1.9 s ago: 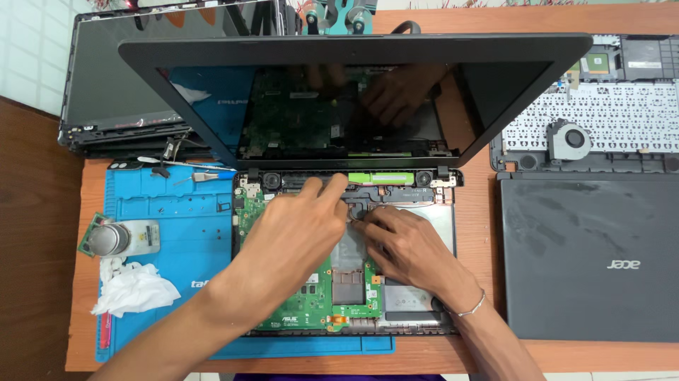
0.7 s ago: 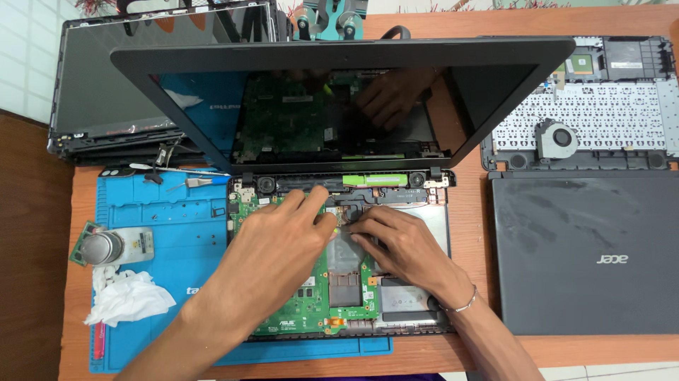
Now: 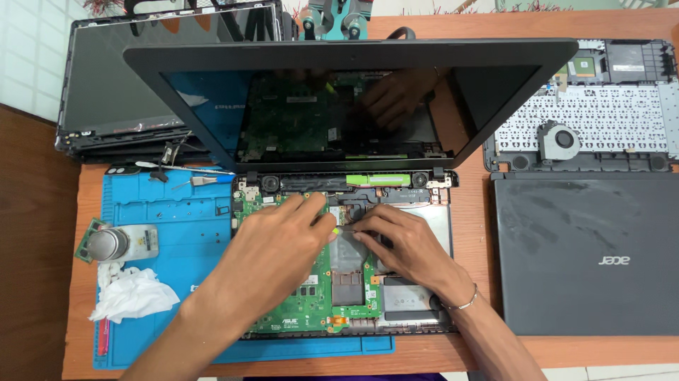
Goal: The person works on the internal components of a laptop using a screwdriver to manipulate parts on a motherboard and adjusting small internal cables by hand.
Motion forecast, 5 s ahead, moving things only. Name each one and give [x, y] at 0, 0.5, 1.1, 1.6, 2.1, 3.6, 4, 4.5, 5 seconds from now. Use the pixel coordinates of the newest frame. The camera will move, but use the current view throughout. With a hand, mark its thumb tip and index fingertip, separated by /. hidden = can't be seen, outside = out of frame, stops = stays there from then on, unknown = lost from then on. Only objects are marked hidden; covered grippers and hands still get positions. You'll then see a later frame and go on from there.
small lime-green screwdriver: [335, 231] [281, 241] [188, 282] [158, 289] [152, 281] [197, 263] [219, 261] [265, 266] [295, 264]
left hand: [324, 239]/[316, 229] [277, 254]/[262, 247] [181, 293]/[176, 285] [152, 296]/[149, 295] [147, 290]/[147, 284] [183, 271]/[187, 268] [205, 270]/[207, 266] [249, 274]/[248, 267] [281, 272]/[279, 262]
right hand: [358, 240]/[356, 229] [347, 247]/[342, 224] [244, 266]/[237, 254] [220, 251]/[219, 242] [214, 241]/[205, 226] [243, 238]/[242, 225] [264, 236]/[268, 232] [314, 255]/[316, 247] [343, 258]/[344, 250]

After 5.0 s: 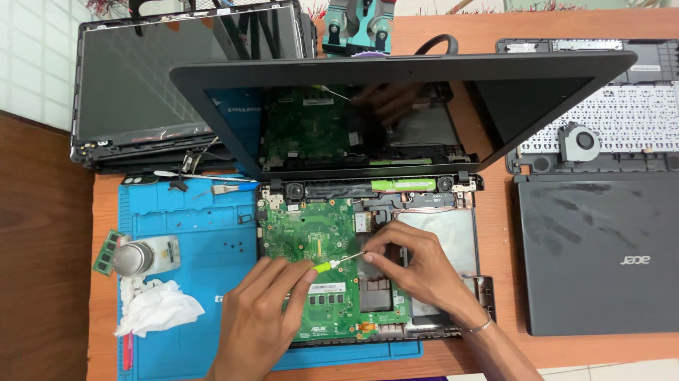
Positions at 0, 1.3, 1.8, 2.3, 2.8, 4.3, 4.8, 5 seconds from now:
small lime-green screwdriver: [323, 268] [338, 243] [336, 239] [335, 241] [339, 236] hidden hidden hidden
left hand: [309, 277]/[306, 267] [334, 252]/[321, 250] [333, 247]/[321, 245] [330, 250]/[321, 244] [337, 243]/[326, 241] [347, 259]/[359, 242] [363, 245]/[361, 235] [363, 248]/[365, 236]
right hand: [367, 259]/[367, 251] [381, 245]/[376, 225] [397, 248]/[374, 230] [377, 242]/[378, 232] [400, 255]/[373, 235] [394, 262]/[380, 242] [393, 261]/[392, 252] [393, 260]/[390, 250]

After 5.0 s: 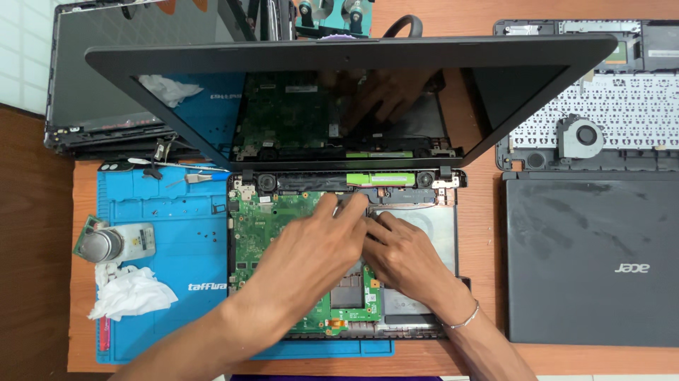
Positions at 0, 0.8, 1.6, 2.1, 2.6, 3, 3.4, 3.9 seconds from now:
small lime-green screwdriver: hidden hidden hidden hidden [322, 212] [334, 222] [342, 227] [340, 232]
left hand: [327, 243]/[329, 230] [328, 250]/[332, 234] [298, 241]/[309, 225] [291, 245]/[306, 226] [294, 226]/[303, 210] [301, 239]/[317, 218] [309, 243]/[325, 223] [303, 254]/[327, 233]
right hand: [368, 255]/[365, 245] [370, 258]/[365, 246] [357, 248]/[354, 228] [358, 246]/[345, 217] [362, 250]/[347, 219] [358, 238]/[363, 220] [361, 235]/[363, 226] [357, 237]/[362, 229]

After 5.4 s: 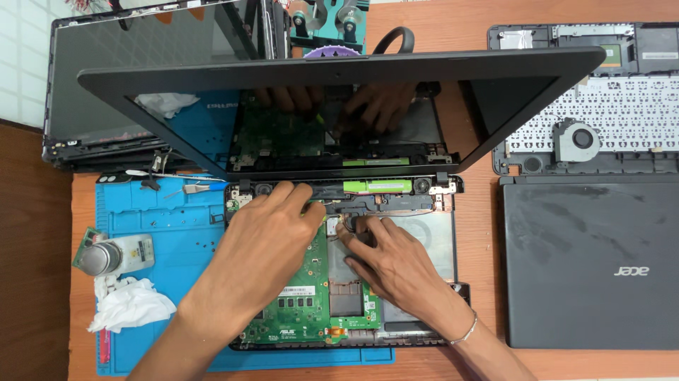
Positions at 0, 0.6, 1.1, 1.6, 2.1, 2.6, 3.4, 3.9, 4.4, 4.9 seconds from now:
left hand: [293, 232]/[304, 221] [295, 229]/[306, 220] [291, 228]/[302, 216] [295, 231]/[307, 220] [301, 234]/[314, 219] [311, 231]/[313, 220] [321, 231]/[324, 220] [318, 225]/[319, 214] [330, 224]/[331, 213] [317, 229]/[318, 220]
right hand: [349, 262]/[338, 231] [350, 261]/[337, 231] [351, 262]/[338, 231] [351, 261]/[337, 232] [352, 260]/[339, 232] [354, 260]/[346, 238] stops

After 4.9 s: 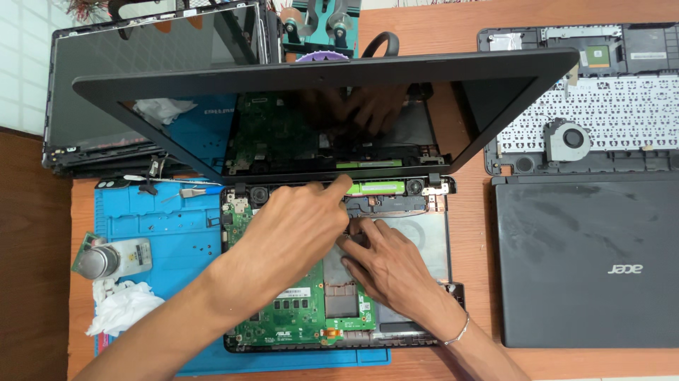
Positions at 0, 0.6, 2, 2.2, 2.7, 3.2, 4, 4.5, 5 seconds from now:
left hand: [311, 230]/[311, 221] [310, 230]/[312, 219] [295, 226]/[298, 217] [291, 235]/[300, 222] [321, 247]/[311, 239] [325, 249]/[310, 240] [298, 244]/[298, 240] [312, 239]/[304, 236] [297, 240]/[304, 233]
right hand: [348, 263]/[343, 242] [348, 263]/[343, 242] [350, 260]/[335, 235] [352, 256]/[341, 236] [349, 254]/[348, 241] [355, 249]/[352, 239] [347, 252]/[338, 229] [356, 253]/[338, 227] [355, 251]/[339, 228]

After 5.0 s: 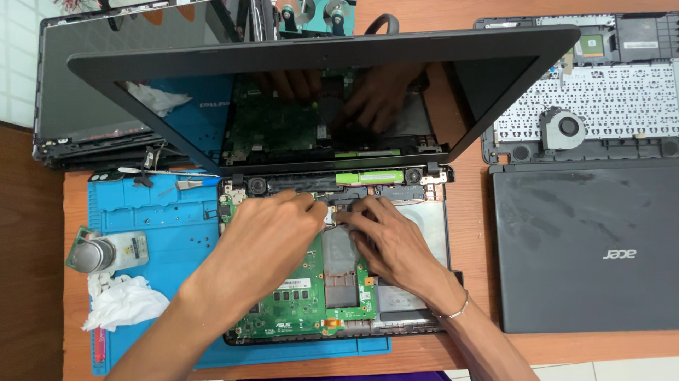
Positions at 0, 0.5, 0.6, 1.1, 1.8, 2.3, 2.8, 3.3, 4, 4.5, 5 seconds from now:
left hand: [297, 230]/[304, 222] [301, 239]/[303, 231] [312, 244]/[322, 227] [310, 240]/[308, 232] [306, 238]/[312, 226] [303, 230]/[287, 230] [303, 233]/[286, 233] [304, 232]/[291, 229] [307, 230]/[295, 228] [308, 232]/[294, 228] [300, 237]/[290, 233]

